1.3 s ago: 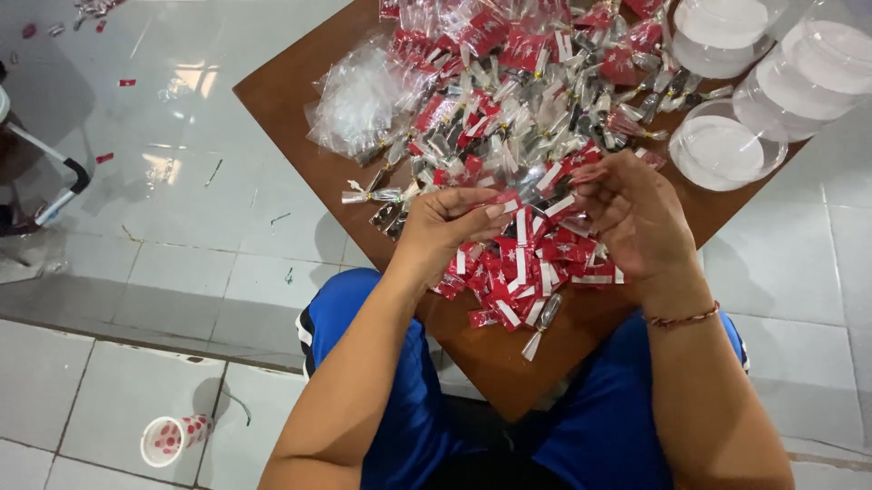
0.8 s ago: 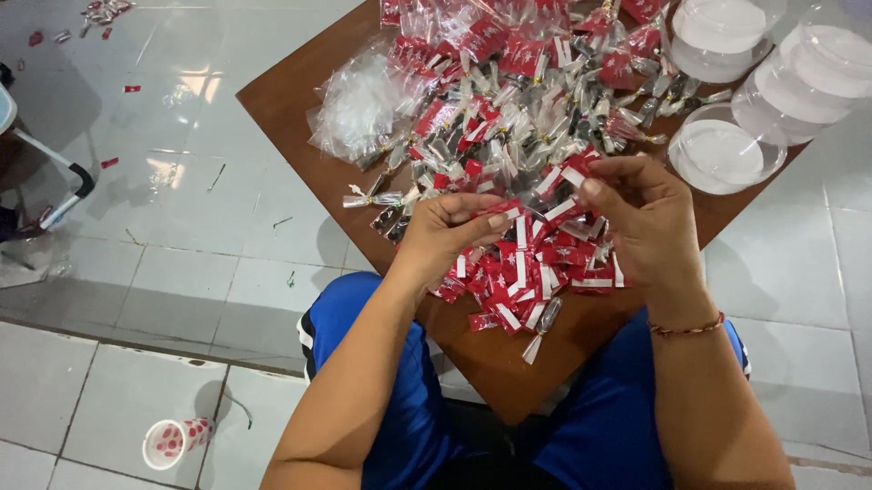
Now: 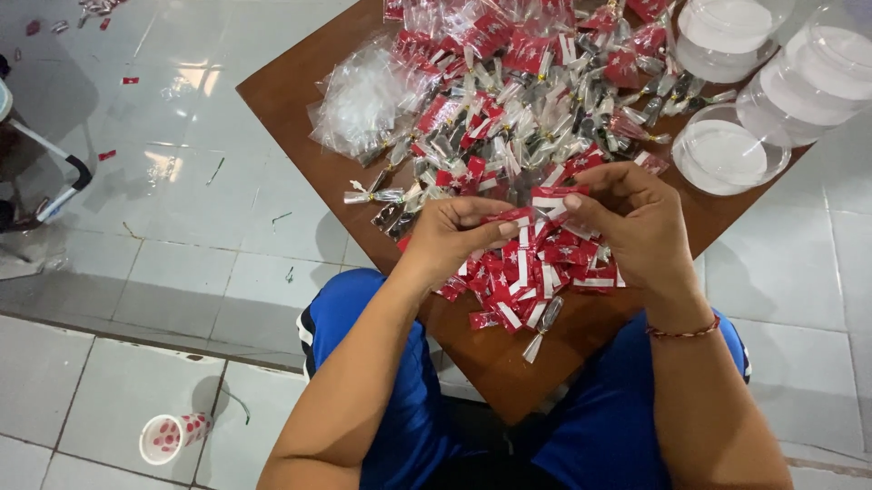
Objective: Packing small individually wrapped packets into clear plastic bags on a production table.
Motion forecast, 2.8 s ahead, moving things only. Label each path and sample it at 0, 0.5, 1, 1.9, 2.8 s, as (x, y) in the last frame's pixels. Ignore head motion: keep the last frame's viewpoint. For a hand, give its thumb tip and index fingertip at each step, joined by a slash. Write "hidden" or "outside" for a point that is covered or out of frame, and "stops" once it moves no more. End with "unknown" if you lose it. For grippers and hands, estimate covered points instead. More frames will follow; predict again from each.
small red and white packet: (512, 218) (524, 230) (526, 232) stops
small clear plastic bag with red packet: (556, 201) (548, 217) (548, 223) (540, 229) (536, 229)
left hand: (513, 229)/(511, 207) (519, 245)/(519, 222) (522, 248)/(520, 222) (517, 242)/(520, 219) (518, 242)/(528, 227)
right hand: (558, 200)/(574, 175) (556, 216)/(575, 191) (548, 218)/(552, 207) (548, 229)/(544, 220) (547, 238)/(534, 229)

